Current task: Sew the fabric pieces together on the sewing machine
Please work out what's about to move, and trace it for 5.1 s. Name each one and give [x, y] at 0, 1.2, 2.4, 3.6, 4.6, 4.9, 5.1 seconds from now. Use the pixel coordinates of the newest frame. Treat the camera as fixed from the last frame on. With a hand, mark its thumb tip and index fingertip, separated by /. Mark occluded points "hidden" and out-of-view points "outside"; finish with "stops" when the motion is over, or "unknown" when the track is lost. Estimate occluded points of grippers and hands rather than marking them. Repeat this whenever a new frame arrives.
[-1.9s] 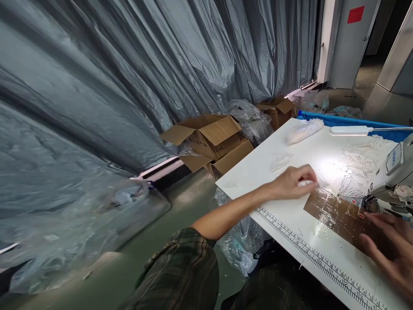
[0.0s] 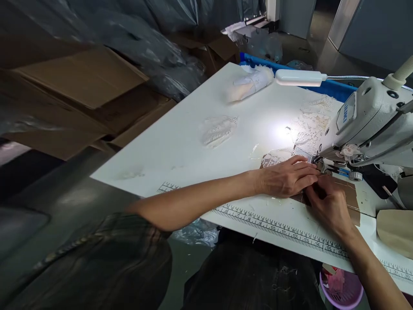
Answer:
white lace fabric piece: [287, 165] [289, 171] [293, 173] [294, 168] [301, 165] [302, 163] [302, 162]
left hand: [308, 183]/[314, 182] [303, 182]/[299, 185] [304, 177]/[301, 178] [306, 175]/[307, 172] stops
right hand: [308, 184]/[305, 187] [316, 180]/[307, 169] [316, 190]/[303, 181] [319, 186]/[309, 177] [313, 189]/[302, 180] [313, 190]/[302, 181] [317, 187]/[306, 177]

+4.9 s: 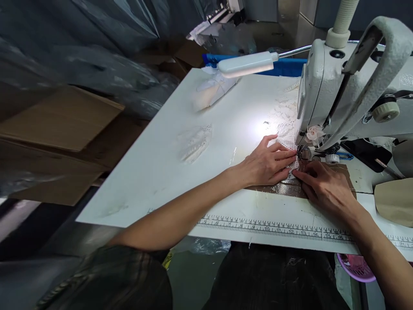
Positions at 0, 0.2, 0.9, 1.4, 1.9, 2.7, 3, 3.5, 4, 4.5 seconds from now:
white lace fabric piece: [287, 155] [287, 154] [286, 149] [287, 149] [285, 146] [286, 151] [286, 150] [281, 144] stops
blue thread snips: [345, 157] [345, 157] [345, 157] [345, 157] [345, 157] [345, 157] [345, 160] [346, 167] [312, 160] [305, 153]
left hand: [289, 168]/[297, 163] [291, 168]/[297, 162] [292, 165]/[298, 161] [294, 165]/[298, 161] [295, 162]/[298, 154] [288, 154]/[292, 151] [283, 164]/[287, 163] [288, 160]/[295, 170] [295, 154]/[298, 146] [292, 151]/[297, 141]
right hand: [304, 179]/[292, 173] [307, 176]/[295, 168] [308, 173]/[297, 165] [307, 173]/[297, 164] [308, 172]/[298, 161] [323, 163]/[320, 158] [333, 157]/[329, 149] [337, 163]/[341, 172] [311, 167]/[312, 169] [309, 157]/[315, 158]

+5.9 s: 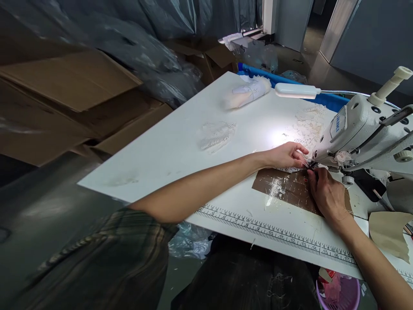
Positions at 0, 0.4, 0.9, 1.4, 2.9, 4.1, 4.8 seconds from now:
white lace fabric piece: [294, 157] [293, 158] [295, 156] [294, 163] [296, 164] [296, 167] [295, 167]
blue thread snips: [312, 168] [311, 169] [309, 167] hidden [359, 197] stops
left hand: [302, 164]/[309, 155] [304, 166]/[309, 154] [303, 167]/[309, 152] [301, 151]/[299, 149] [306, 172]/[300, 174] [305, 177]/[299, 177] [304, 177]/[299, 180]
right hand: [308, 170]/[315, 170] [310, 169]/[315, 171] [308, 168]/[312, 171] [341, 194]/[340, 192] [321, 180]/[315, 174] [329, 179]/[321, 173] [321, 183]/[311, 174]

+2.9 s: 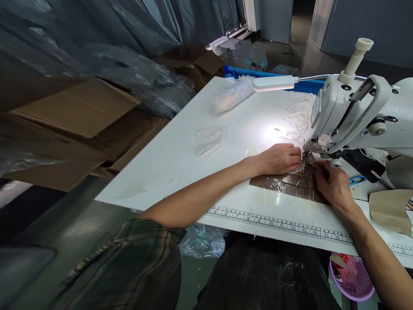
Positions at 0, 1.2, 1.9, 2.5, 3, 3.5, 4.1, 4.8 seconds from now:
white lace fabric piece: [290, 156] [287, 159] [287, 159] [285, 158] [286, 155] [286, 151] [285, 144] [289, 143]
left hand: [300, 162]/[296, 165] [299, 167]/[295, 168] [299, 167]/[295, 170] [298, 170]/[295, 171] [296, 171]/[294, 168] [297, 171]/[296, 163] [298, 172]/[296, 160] [293, 148]/[300, 143]
right hand: [317, 168]/[311, 163] [324, 165]/[317, 161] [316, 170]/[306, 164] [311, 175]/[301, 167] [309, 177]/[302, 167] [308, 176]/[303, 166] [322, 162]/[321, 165] [323, 168]/[320, 167]

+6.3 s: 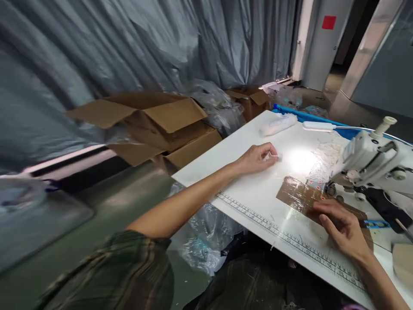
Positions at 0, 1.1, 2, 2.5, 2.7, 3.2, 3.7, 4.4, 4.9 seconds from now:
white lace fabric piece: hidden [299, 204] [305, 201] [311, 197] [305, 193] [302, 194] [303, 190] [312, 198] [308, 199]
left hand: [276, 159]/[275, 159] [313, 202]/[317, 206] [320, 188]/[314, 191] [315, 193]/[309, 190] [293, 230]/[295, 216] [302, 219]/[296, 213] [296, 211]/[294, 220] [309, 213]/[315, 207] [301, 206]/[310, 204]
right hand: [320, 215]/[313, 208] [337, 201]/[331, 198] [317, 202]/[320, 205] [334, 204]/[334, 205] [324, 209]/[318, 202] [312, 203]/[304, 194] [309, 198]/[307, 201] [345, 203]/[335, 206] [331, 209]/[320, 204]

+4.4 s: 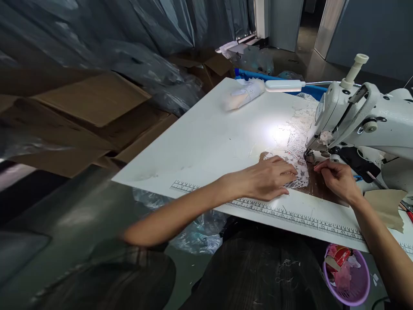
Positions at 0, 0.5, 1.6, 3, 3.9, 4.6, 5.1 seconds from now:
left hand: [288, 185]/[294, 178] [281, 179]/[290, 175] [301, 183]/[298, 181] [297, 162]/[293, 165] [295, 175]/[294, 177] [298, 172]/[298, 175] [298, 176]/[296, 177]
right hand: [323, 167]/[314, 172] [311, 176]/[300, 173] [313, 185]/[300, 184] [314, 178]/[303, 173] [311, 181]/[298, 175] [315, 173]/[305, 163] [311, 177]/[300, 167]

